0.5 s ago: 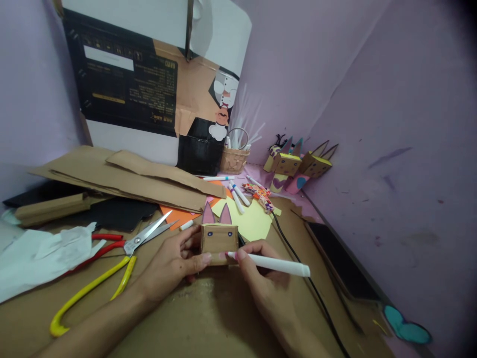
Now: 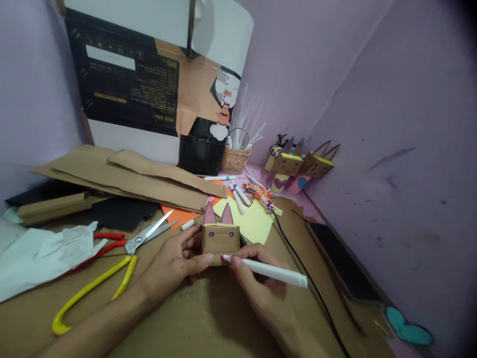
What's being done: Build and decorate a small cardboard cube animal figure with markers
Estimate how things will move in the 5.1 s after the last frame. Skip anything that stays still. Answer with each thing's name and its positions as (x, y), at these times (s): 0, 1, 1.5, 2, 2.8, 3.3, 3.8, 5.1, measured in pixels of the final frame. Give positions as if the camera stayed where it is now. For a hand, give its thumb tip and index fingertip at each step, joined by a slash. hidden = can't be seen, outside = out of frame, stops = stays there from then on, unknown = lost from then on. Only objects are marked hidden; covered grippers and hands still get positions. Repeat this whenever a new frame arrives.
right hand: (233, 257)/(231, 265) (239, 260)/(236, 263) (239, 262)/(239, 269) (239, 261)/(239, 267) (241, 255)/(242, 264) (243, 249)/(241, 251) (240, 249)/(241, 262) (235, 251)/(237, 262)

